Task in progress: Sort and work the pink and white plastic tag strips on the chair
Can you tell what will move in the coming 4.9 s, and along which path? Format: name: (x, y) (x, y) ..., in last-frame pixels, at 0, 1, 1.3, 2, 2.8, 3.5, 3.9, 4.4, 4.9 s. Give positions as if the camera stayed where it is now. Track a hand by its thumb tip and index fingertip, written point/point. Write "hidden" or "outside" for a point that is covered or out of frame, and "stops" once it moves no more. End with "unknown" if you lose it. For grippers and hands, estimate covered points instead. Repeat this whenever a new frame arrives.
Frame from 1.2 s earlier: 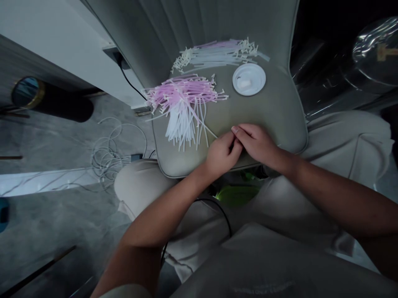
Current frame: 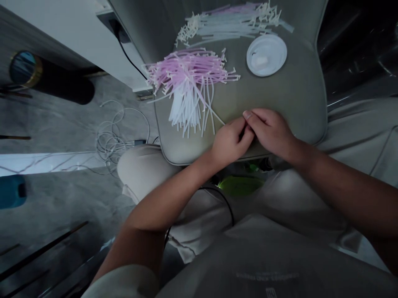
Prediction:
right hand: (244, 112)/(255, 128) (243, 112)/(253, 129) (244, 112)/(254, 129) (243, 111)/(254, 129) (244, 112)/(253, 129) (244, 113)/(252, 129) (243, 112)/(253, 128) (245, 111)/(252, 129) (254, 106)/(259, 130)

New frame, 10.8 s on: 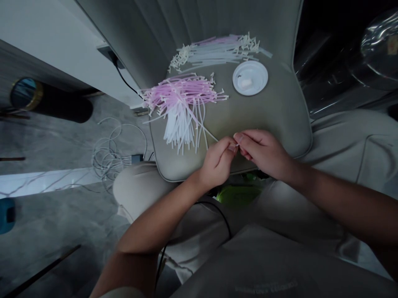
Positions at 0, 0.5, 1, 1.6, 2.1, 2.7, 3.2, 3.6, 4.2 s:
thin white plastic tag strip: (238, 145) (239, 142) (251, 149) (279, 144) (286, 137) (242, 144) (246, 142) (244, 139) (264, 142)
left hand: (234, 145)/(232, 157) (235, 142)/(233, 154) (235, 142)/(236, 153) (216, 125)/(220, 123) (199, 120)/(207, 117) (232, 140)/(229, 129) (238, 142)/(236, 136) (239, 143)/(236, 141) (228, 141)/(229, 145)
right hand: (233, 134)/(245, 153) (236, 132)/(244, 150) (239, 126)/(247, 147) (277, 91)/(272, 117) (281, 86)/(282, 104) (235, 137)/(245, 141) (240, 145)/(239, 143) (241, 144)/(242, 143) (249, 134)/(250, 138)

